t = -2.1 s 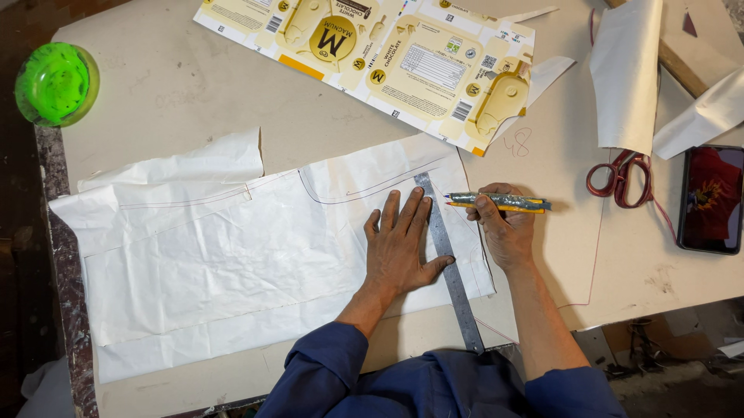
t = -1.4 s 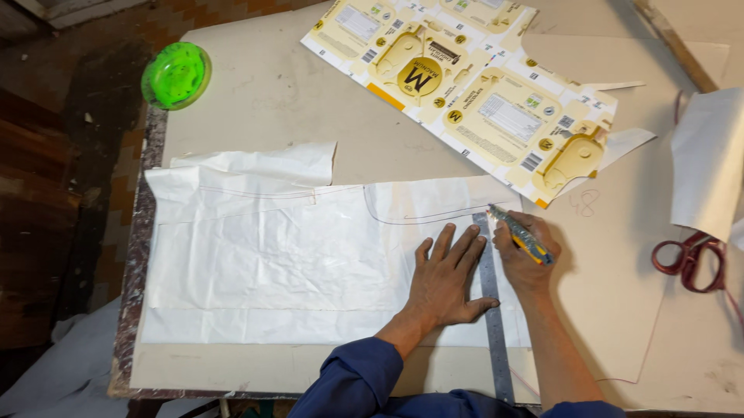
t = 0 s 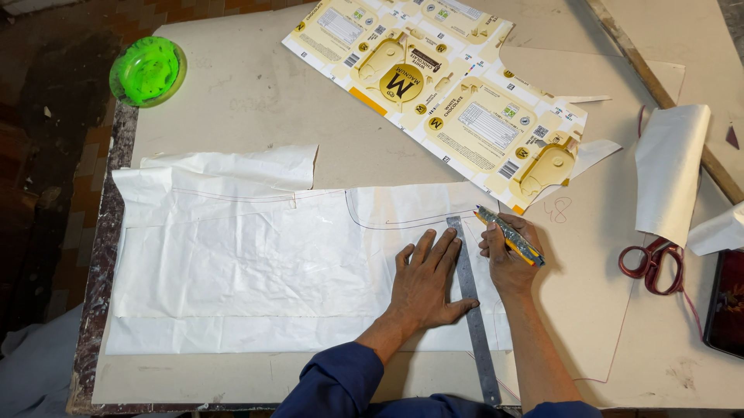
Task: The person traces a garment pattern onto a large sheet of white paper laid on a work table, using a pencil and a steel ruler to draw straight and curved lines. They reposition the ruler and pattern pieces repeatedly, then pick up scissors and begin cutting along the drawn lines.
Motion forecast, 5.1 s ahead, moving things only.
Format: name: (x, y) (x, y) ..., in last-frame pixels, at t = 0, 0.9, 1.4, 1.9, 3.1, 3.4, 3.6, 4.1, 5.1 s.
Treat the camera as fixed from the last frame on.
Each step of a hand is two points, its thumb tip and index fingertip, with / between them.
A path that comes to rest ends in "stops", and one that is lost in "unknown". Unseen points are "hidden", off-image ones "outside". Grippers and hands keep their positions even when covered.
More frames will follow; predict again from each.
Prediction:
steel ruler: (473, 311) (484, 270) (483, 269) (484, 269) (490, 265) (596, 261) (602, 225) (596, 202) (488, 278)
taped yellow pencil and pen bundle: (509, 236) (558, 268) (533, 263) (503, 243) (538, 308) (602, 302) (565, 264) (552, 248) (502, 365)
left hand: (476, 302)/(453, 241) (487, 270)/(445, 215) (483, 270)/(446, 215) (481, 270)/(446, 213) (436, 303)/(424, 265) (378, 336)/(367, 306) (356, 344)/(354, 317) (312, 357)/(313, 341) (336, 346)/(343, 312)
right hand: (493, 223)/(500, 218) (544, 256)/(546, 247) (529, 254)/(525, 245) (493, 238)/(495, 229) (517, 326)/(529, 307) (560, 305)/(585, 289) (564, 257)/(574, 245) (538, 194)/(542, 197) (468, 338)/(472, 339)

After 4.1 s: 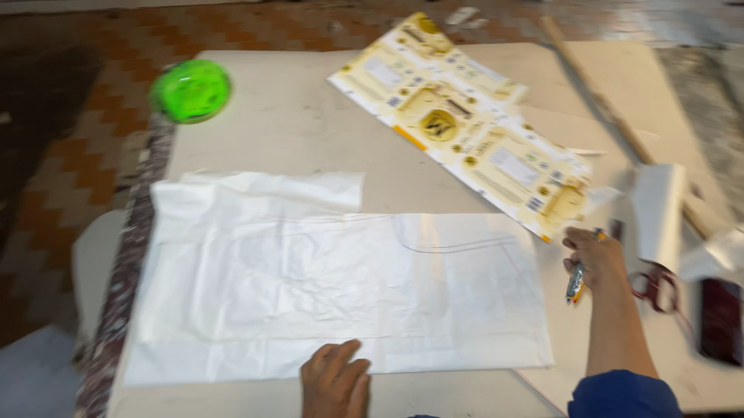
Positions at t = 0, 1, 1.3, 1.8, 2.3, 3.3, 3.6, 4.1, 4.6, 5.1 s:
steel ruler: (617, 236) (526, 300) (391, 318) (391, 315) (395, 313) (388, 314) (388, 309) stops
taped yellow pencil and pen bundle: (580, 274) (542, 383) (419, 363) (416, 395) (435, 388) outside outside outside (433, 411) (463, 275)
left hand: (363, 379)/(363, 363) (395, 365)/(398, 332) (384, 332)/(384, 299) (393, 340)/(387, 295) (395, 340)/(390, 292) (393, 333)/(390, 290) (393, 328)/(390, 288) (393, 327)/(390, 288) (391, 330)/(389, 284) (388, 330)/(384, 245)
right hand: (567, 228)/(568, 231) (509, 357)/(509, 360) (397, 370)/(409, 378) (391, 400)/(417, 390) (411, 401)/(435, 390) (396, 408)/(398, 395) (398, 404)/(404, 396) (397, 403)/(402, 394) (398, 404)/(399, 392) (485, 237)/(456, 252)

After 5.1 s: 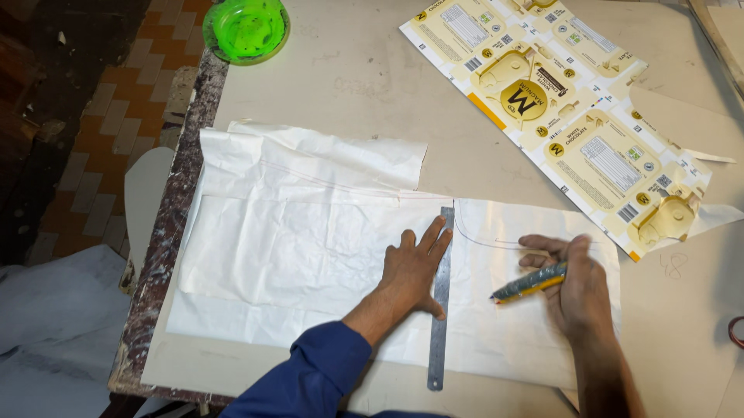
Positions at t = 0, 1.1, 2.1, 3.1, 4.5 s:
taped yellow pencil and pen bundle: (535, 282) (496, 200) (490, 193) (647, 206) (681, 366)
Magnum carton pattern template: (564, 113) (564, 113) (564, 113) (564, 113) (531, 163)
left hand: (436, 323)/(443, 231) (437, 320)/(442, 230) (436, 321)/(442, 231) (436, 320)/(445, 230) (437, 306)/(439, 247)
right hand: (573, 245)/(530, 254) (487, 198)/(493, 193) (474, 193)/(483, 194) (622, 203)/(628, 200) (663, 331)/(667, 334)

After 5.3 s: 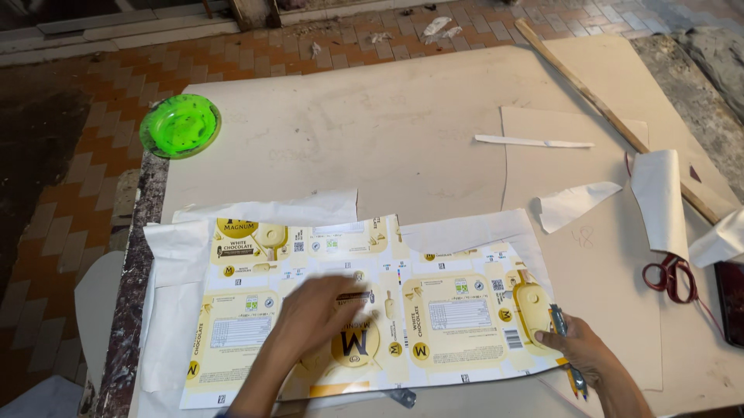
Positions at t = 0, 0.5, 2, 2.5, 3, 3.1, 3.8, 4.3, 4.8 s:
taped yellow pencil and pen bundle: (568, 352) (566, 353) (563, 309) (566, 307) stops
Magnum carton pattern template: (372, 319) (369, 322) (368, 328) (367, 328) (370, 328) (370, 329) (369, 329) (372, 333) (374, 335)
left hand: (357, 309)/(350, 284) (387, 246)/(376, 226) (383, 244)/(375, 243) stops
right hand: (531, 332)/(534, 323) (533, 336)/(538, 332) (534, 306)/(555, 300) (534, 303)/(556, 305) stops

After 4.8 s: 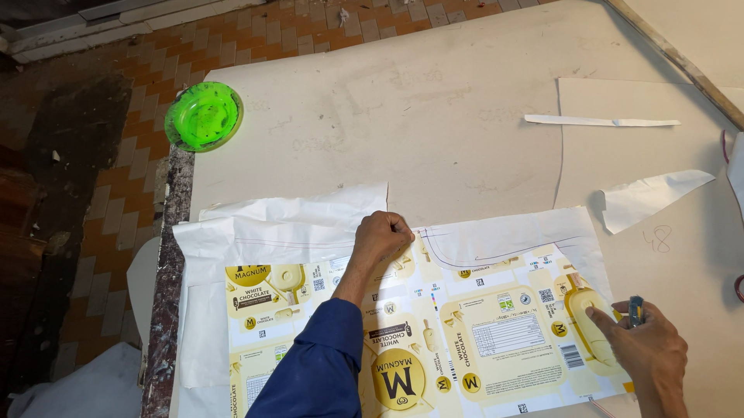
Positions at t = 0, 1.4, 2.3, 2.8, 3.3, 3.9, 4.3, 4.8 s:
taped yellow pencil and pen bundle: (635, 313) (636, 312) (639, 311) (639, 310) (637, 311) (636, 312) (635, 309) (616, 309)
left hand: (412, 240)/(406, 240) (408, 252)/(399, 241) (416, 238)/(397, 233) (413, 243)/(402, 232) (411, 242)/(401, 232) (415, 243)/(401, 234) (414, 240)/(400, 231) (443, 291)/(420, 252)
right hand: (590, 313)/(623, 317) (591, 313)/(623, 321) (596, 312)/(628, 319) (595, 311)/(628, 318) (592, 311)/(625, 318) (593, 311)/(625, 315) (593, 311)/(631, 311) (594, 309)/(633, 304)

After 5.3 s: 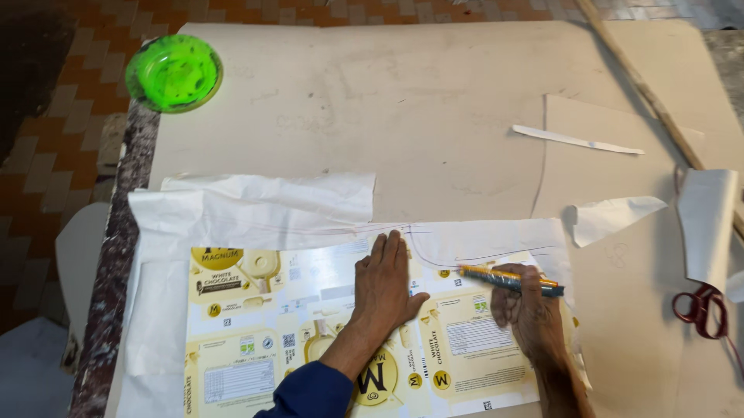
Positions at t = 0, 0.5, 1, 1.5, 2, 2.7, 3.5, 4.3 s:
taped yellow pencil and pen bundle: (510, 280) (459, 267) (432, 251) (436, 258) (489, 266) (528, 245) (444, 265) (427, 216)
right hand: (533, 268)/(498, 271) (458, 266)/(455, 253) (425, 255)/(431, 235) (430, 264)/(430, 246) (483, 275)/(478, 256) (515, 254)/(519, 235) (438, 269)/(436, 252) (416, 227)/(415, 214)

